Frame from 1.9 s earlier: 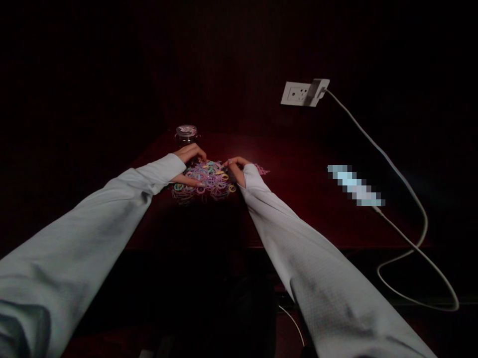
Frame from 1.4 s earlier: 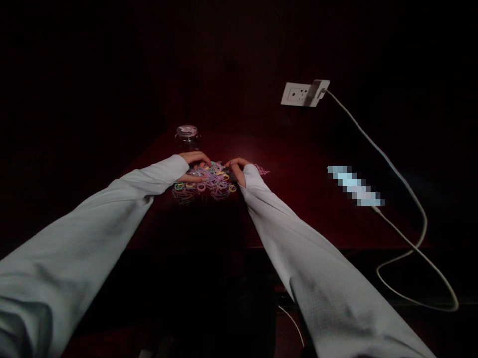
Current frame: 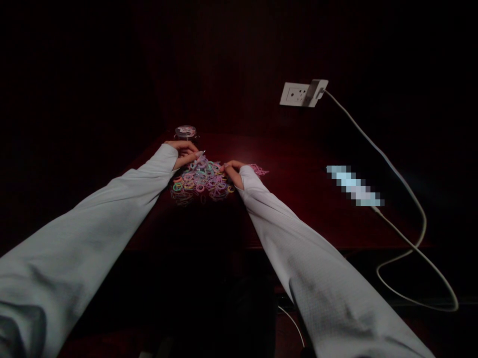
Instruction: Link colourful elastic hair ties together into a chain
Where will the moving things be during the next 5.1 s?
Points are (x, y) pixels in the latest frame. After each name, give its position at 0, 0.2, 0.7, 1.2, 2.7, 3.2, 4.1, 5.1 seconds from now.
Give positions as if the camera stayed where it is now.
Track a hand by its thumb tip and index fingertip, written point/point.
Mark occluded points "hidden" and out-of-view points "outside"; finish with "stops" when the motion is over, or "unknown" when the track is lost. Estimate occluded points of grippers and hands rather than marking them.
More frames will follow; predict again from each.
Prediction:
small tangle of pastel hair ties: hidden hidden hidden (200, 165) (201, 158) (205, 160) (210, 162) (209, 161)
left hand: (206, 155)/(199, 158) (206, 152)/(201, 159) (201, 157)/(202, 160) (195, 165)/(200, 162) (205, 157)/(200, 162) (207, 160)/(204, 165) (211, 164)/(209, 167) (211, 162)/(207, 164)
right hand: (217, 161)/(219, 173) (218, 162)/(219, 172) (217, 162)/(219, 173) (217, 163)/(218, 173) (217, 165)/(218, 175) (213, 166)/(218, 171) (197, 172)/(206, 170) (201, 173)/(204, 173)

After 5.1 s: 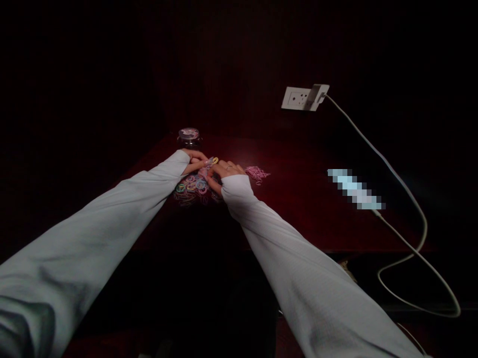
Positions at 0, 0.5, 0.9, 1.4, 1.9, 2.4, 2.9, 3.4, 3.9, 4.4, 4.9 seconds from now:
left hand: (213, 164)/(209, 167) (212, 162)/(208, 170) (210, 165)/(208, 168) (211, 160)/(209, 166) (209, 155)/(209, 163) (214, 162)/(210, 166) stops
right hand: (203, 175)/(206, 176) (210, 167)/(215, 173) stops

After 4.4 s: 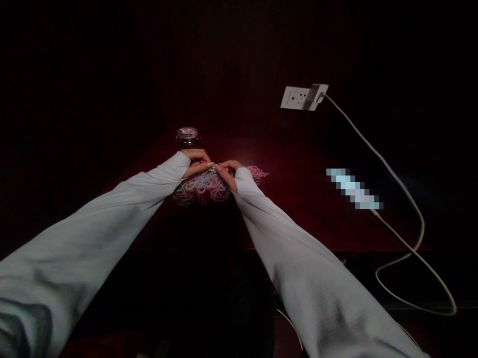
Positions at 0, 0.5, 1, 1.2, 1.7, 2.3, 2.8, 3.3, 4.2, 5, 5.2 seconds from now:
left hand: (215, 163)/(209, 169) (215, 162)/(208, 168) (214, 162)/(208, 168) (213, 160)/(208, 167) (216, 162)/(209, 170) (215, 162)/(208, 169) (214, 162)/(208, 169) (214, 162)/(208, 169) (214, 162)/(207, 170) (212, 160)/(203, 168) (208, 157)/(200, 165)

